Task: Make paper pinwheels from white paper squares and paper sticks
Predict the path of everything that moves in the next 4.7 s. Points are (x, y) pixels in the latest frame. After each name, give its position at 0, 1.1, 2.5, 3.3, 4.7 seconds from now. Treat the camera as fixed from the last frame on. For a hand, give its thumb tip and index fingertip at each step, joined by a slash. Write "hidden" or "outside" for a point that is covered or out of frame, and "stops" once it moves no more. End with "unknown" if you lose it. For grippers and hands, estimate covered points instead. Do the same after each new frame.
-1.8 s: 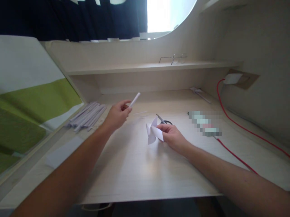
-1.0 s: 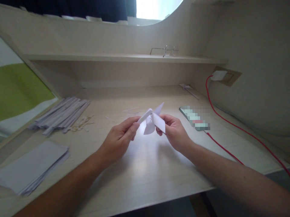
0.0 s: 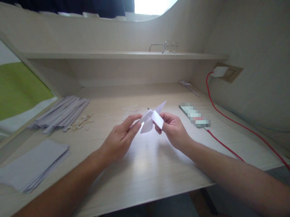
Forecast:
white paper stick: hidden (142, 127) (124, 133) (135, 117) (145, 109)
white paper pinwheel head: (153, 117) (152, 118) (158, 134) (144, 105) (141, 80)
right hand: (153, 121)/(155, 125) (153, 118)/(157, 125) (152, 128)/(158, 135) (155, 113)/(154, 120) (148, 128)/(150, 134)

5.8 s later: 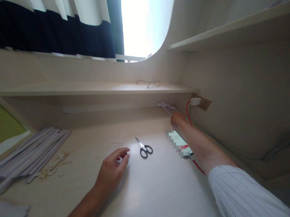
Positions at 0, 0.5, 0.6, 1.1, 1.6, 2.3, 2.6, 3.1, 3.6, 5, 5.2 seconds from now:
white paper square: (11, 210) (11, 210) (11, 210) (11, 210) (11, 210) outside (64, 163) (125, 147) (119, 176) (123, 196) (123, 194)
left hand: (129, 155)/(130, 152) (127, 153)/(129, 150) (126, 152)/(128, 147) (96, 118)/(93, 116) outside outside outside (88, 176)/(87, 176) (106, 170)/(108, 174) (116, 186)/(119, 197) (116, 185)/(120, 195)

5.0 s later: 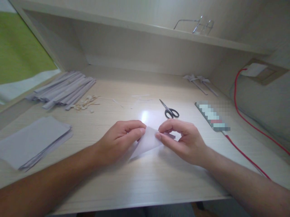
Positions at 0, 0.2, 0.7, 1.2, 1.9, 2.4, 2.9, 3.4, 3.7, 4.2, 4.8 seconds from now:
white paper square: (148, 142) (148, 141) (148, 137) (147, 139) (149, 142) (149, 141) (149, 132) (149, 128) (149, 133) (154, 128) (161, 135)
left hand: (146, 129)/(147, 140) (147, 129)/(148, 139) (148, 127)/(148, 135) (147, 128)/(147, 136) (150, 133)/(149, 136) (149, 133)/(149, 136) (146, 125)/(144, 126) (144, 121)/(142, 121) (146, 128)/(145, 129) (148, 127)/(146, 127) (152, 132)/(150, 130)
right hand: (158, 135)/(160, 137) (158, 136)/(160, 137) (159, 133)/(160, 134) (158, 135)/(159, 136) (157, 136)/(158, 138) (157, 136)/(159, 137) (157, 133)/(158, 125) (162, 125)/(164, 125) (159, 132)/(160, 133) (163, 130)/(162, 130) (160, 130)/(161, 135)

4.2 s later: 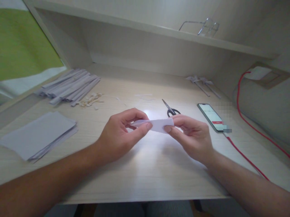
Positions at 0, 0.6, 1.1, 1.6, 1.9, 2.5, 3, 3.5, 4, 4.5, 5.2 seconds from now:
white paper square: (158, 125) (165, 133) (167, 129) (168, 133) (167, 130) (166, 129) (167, 134) (167, 134) (167, 135) stops
left hand: (153, 125)/(150, 124) (156, 130)/(153, 127) (155, 126)/(153, 126) (155, 125)/(153, 126) (154, 124)/(153, 124) (154, 126)/(153, 126) (156, 127)/(153, 125) (156, 128)/(154, 128) (156, 128)/(155, 127) (156, 127)/(155, 129) (156, 127)/(153, 129)
right hand: (166, 128)/(166, 128) (164, 128)/(164, 133) (161, 137)/(163, 135) (167, 127)/(162, 132) (161, 146)/(166, 112) (161, 136)/(163, 118) (163, 133)/(164, 133) (163, 131)/(165, 134) stops

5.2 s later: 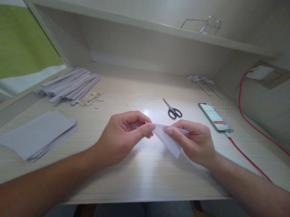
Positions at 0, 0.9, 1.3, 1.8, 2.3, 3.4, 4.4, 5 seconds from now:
white paper square: (169, 137) (168, 137) (166, 128) (172, 122) (165, 113) (161, 116) (160, 117) (157, 114)
left hand: (157, 127)/(154, 130) (158, 130)/(154, 135) (159, 122)/(150, 133) (163, 117)/(158, 130) (156, 121)/(150, 130) (162, 130)/(154, 139) (158, 128)/(154, 134) (157, 118)/(155, 125)
right hand: (166, 130)/(166, 136) (165, 130)/(165, 136) (162, 130)/(165, 134) (166, 123)/(162, 128) (167, 124)/(168, 125) (181, 108)/(176, 119) (165, 128)/(166, 133) (170, 118)/(168, 127)

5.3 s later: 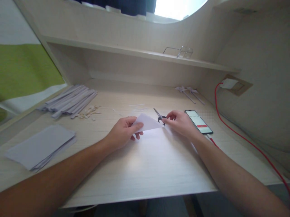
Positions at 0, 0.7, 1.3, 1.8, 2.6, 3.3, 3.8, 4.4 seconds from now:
white paper square: (146, 123) (141, 121) (138, 121) (137, 118) (137, 119) (136, 118) (130, 112) (129, 112)
black-handled scissors: (161, 118) (163, 132) (158, 130) (154, 128) (154, 130) (160, 132) (160, 127) (160, 131)
left hand: (145, 125)/(144, 131) (140, 125)/(137, 130) (137, 126)/(135, 132) (135, 123)/(132, 128) (134, 123)/(130, 130) (133, 122)/(133, 126) (127, 115)/(125, 122) (127, 115)/(125, 120)
right hand: (162, 118)/(166, 120) (167, 136)/(172, 138) (147, 129)/(151, 138) (158, 128)/(161, 131) (161, 134)/(159, 132) (167, 134)/(167, 135) (157, 136)/(163, 135) (156, 144)/(163, 138)

